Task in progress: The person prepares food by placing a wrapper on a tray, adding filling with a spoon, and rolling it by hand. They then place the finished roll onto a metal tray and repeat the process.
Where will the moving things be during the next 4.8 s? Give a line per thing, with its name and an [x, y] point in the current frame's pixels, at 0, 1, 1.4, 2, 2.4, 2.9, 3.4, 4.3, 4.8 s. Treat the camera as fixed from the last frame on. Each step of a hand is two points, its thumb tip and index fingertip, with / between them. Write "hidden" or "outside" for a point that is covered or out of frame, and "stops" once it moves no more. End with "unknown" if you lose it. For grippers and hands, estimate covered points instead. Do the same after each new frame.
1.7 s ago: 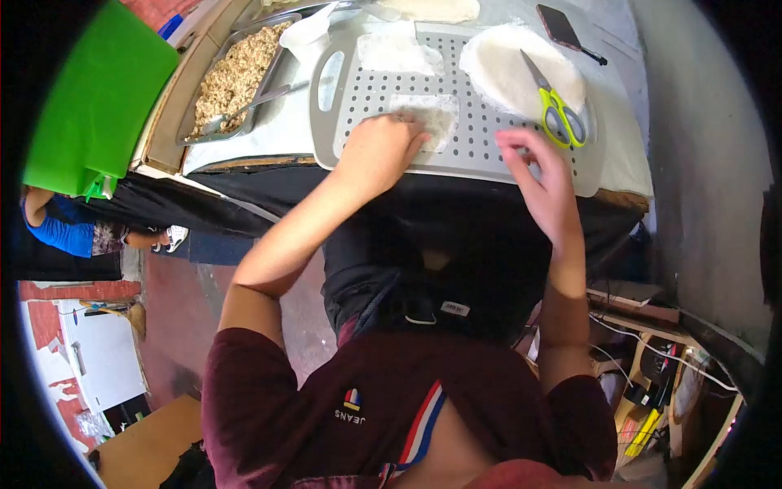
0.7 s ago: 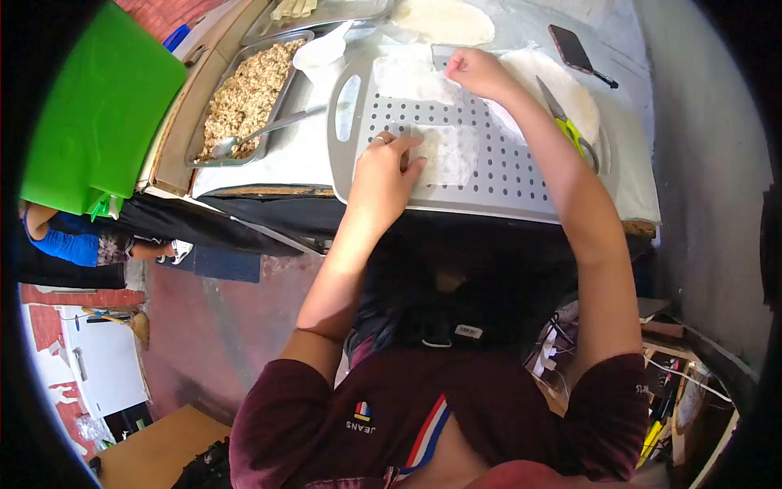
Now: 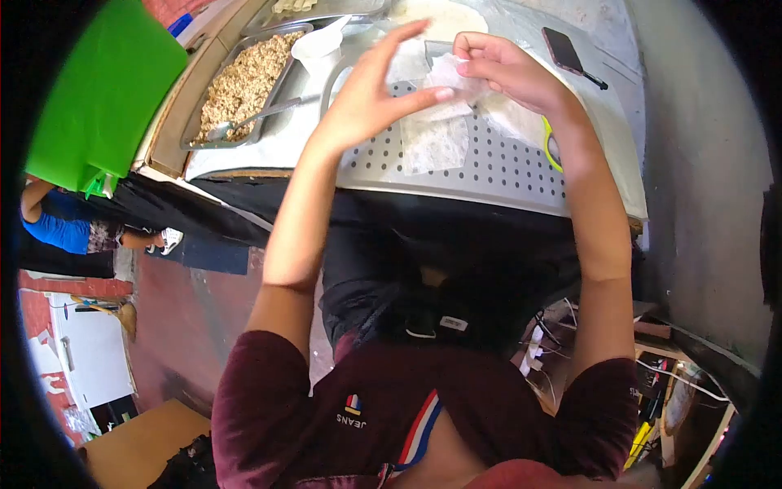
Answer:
triangular wrapper piece: [447, 86] [436, 148] [432, 146] [383, 148] stops
metal spoon: [259, 116] [259, 116] [259, 116] [259, 116] [239, 115] [245, 110] [227, 114] [259, 103] [265, 108]
left hand: [440, 84]/[432, 51] [407, 159]/[400, 126] [406, 160]/[395, 123] [209, 152]/[186, 151] [233, 147]/[188, 153] [255, 139]/[200, 138] [254, 138]/[199, 142] [251, 140]/[232, 133] [254, 143]/[225, 126]
right hand: [454, 71]/[464, 71] [469, 132]/[475, 122] [471, 131]/[472, 118] [315, 105]/[310, 91] [272, 98]/[261, 95] [273, 82]/[262, 90] [255, 92]/[234, 102] [278, 81]/[269, 86] [281, 95]/[271, 100]

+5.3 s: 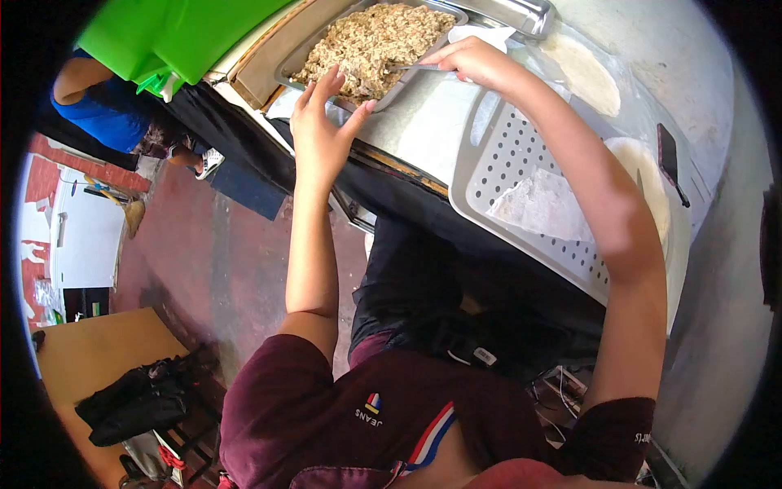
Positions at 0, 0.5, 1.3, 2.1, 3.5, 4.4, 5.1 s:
square spring roll wrapper: [545, 203] [545, 203] [545, 203] [545, 203] [545, 203] [555, 209] [565, 217]
triangular wrapper piece: [541, 208] [541, 208] [541, 208] [541, 208] [541, 208] [565, 221] [578, 233]
metal spoon: [409, 67] [449, 58] [590, 218] [399, 85] [406, 85] stops
left hand: [370, 105]/[334, 67] [369, 84]/[327, 57] [554, 262]/[565, 237] [503, 228]/[510, 213] [547, 230]/[555, 207] [506, 196]/[492, 182] [559, 209]/[541, 205]
right hand: [436, 65]/[415, 60] [500, 68]/[478, 62] [611, 251]/[606, 234] [415, 76]/[423, 66] [565, 227]/[567, 208] [584, 224]/[587, 224] [568, 228]/[578, 216]

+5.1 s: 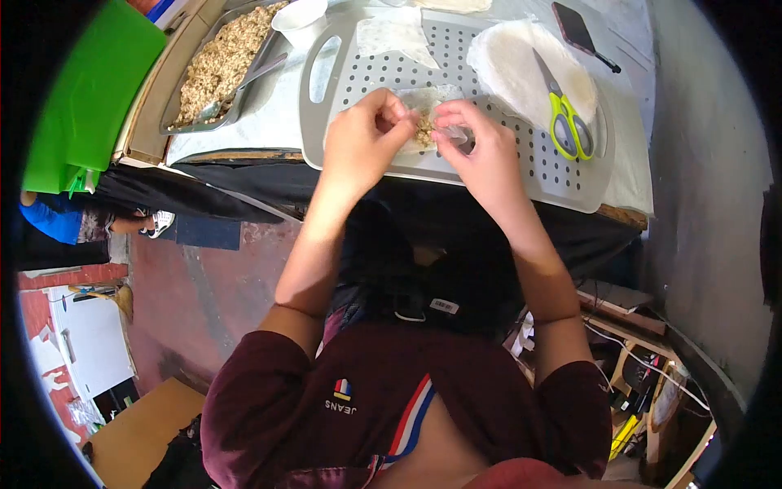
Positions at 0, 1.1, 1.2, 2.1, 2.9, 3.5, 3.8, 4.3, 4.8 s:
left hand: [414, 117]/[397, 123] [417, 158]/[422, 135] [418, 157]/[422, 134] [419, 155]/[422, 133] [416, 129]/[419, 123] [412, 122]/[406, 108] stops
right hand: [439, 132]/[444, 115] [460, 154]/[449, 140] [460, 151]/[446, 138] [454, 141]/[458, 137] [456, 142]/[450, 134] [451, 125]/[443, 121] [448, 128]/[442, 124] [447, 141]/[441, 132] [445, 144]/[444, 134]

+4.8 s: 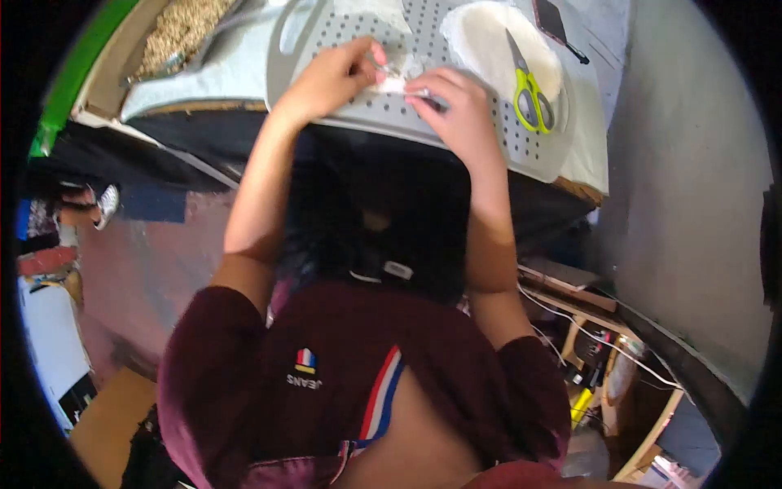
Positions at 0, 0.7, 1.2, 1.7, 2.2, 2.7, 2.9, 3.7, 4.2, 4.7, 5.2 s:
square spring roll wrapper: [393, 77] [398, 70] [399, 73] [399, 68] [403, 67] [405, 60] [402, 58] [400, 59] stops
left hand: [381, 77]/[379, 64] [381, 78]/[379, 61] [389, 86]/[394, 68] [389, 65]/[384, 64] [386, 66]/[394, 52] [405, 88]/[404, 56] [403, 88]/[401, 56] [400, 89]/[401, 63] stops
right hand: [413, 101]/[413, 92] [418, 85]/[408, 76] [419, 75]/[412, 68] [412, 80]/[412, 68] [415, 68]/[410, 64] [409, 48]/[409, 42] outside outside [433, 58]/[414, 58] [412, 50]/[382, 49] [417, 61]/[395, 49]

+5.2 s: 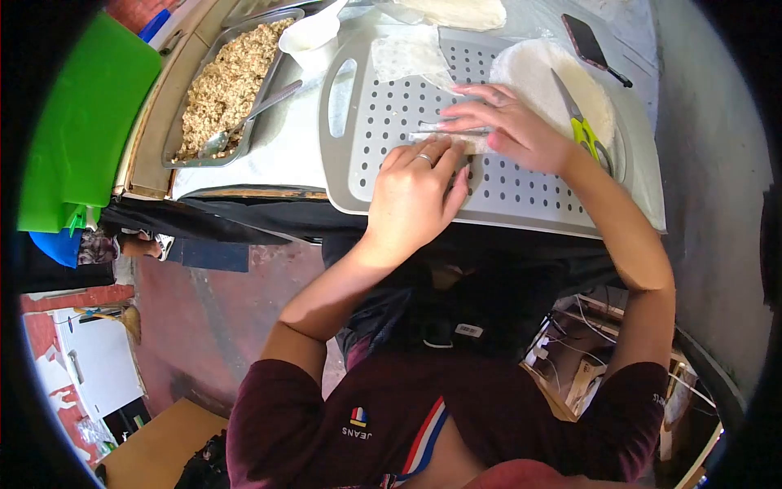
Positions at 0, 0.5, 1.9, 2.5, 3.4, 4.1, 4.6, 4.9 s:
square spring roll wrapper: [455, 142] [458, 141] [466, 120] [501, 126] outside outside stops
left hand: [462, 172]/[458, 149] [463, 171]/[462, 150] [440, 123]/[442, 109] [474, 136]/[505, 111] outside outside outside outside
right hand: [477, 141]/[451, 124] [512, 148]/[493, 122] [472, 125]/[465, 108] [511, 108]/[495, 111] [537, 156]/[518, 156] [541, 145]/[521, 152] [542, 141]/[524, 151] [543, 137]/[526, 148]

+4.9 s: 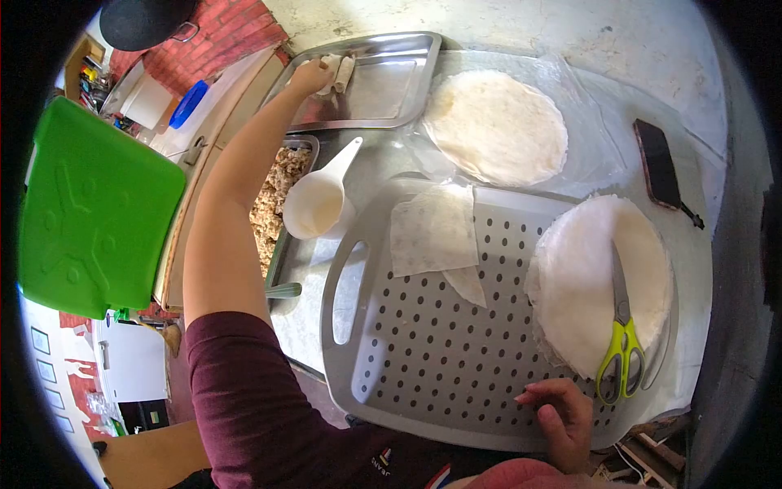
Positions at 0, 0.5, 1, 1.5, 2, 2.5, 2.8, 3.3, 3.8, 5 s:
rolled spring roll: [330, 67] [329, 70] [320, 71] [366, 328] [421, 394] [417, 390] [424, 392] [426, 390] [424, 391] [418, 386]
left hand: [334, 73]/[325, 67] [330, 80]/[322, 64] [328, 70]/[321, 72] [342, 356]/[359, 315] [403, 405]/[410, 383] [404, 400]/[410, 387] [405, 398]/[411, 383] [402, 393]/[411, 381] [399, 394]/[407, 381] [396, 399]/[402, 377]
right hand: [543, 406]/[531, 390] [545, 403]/[536, 387] [544, 406]/[535, 391] [521, 408]/[519, 389] [447, 409]/[431, 396] [448, 401]/[449, 394] [445, 398]/[449, 382] [299, 243]/[314, 200] [288, 231]/[301, 201] [430, 426]/[395, 405]

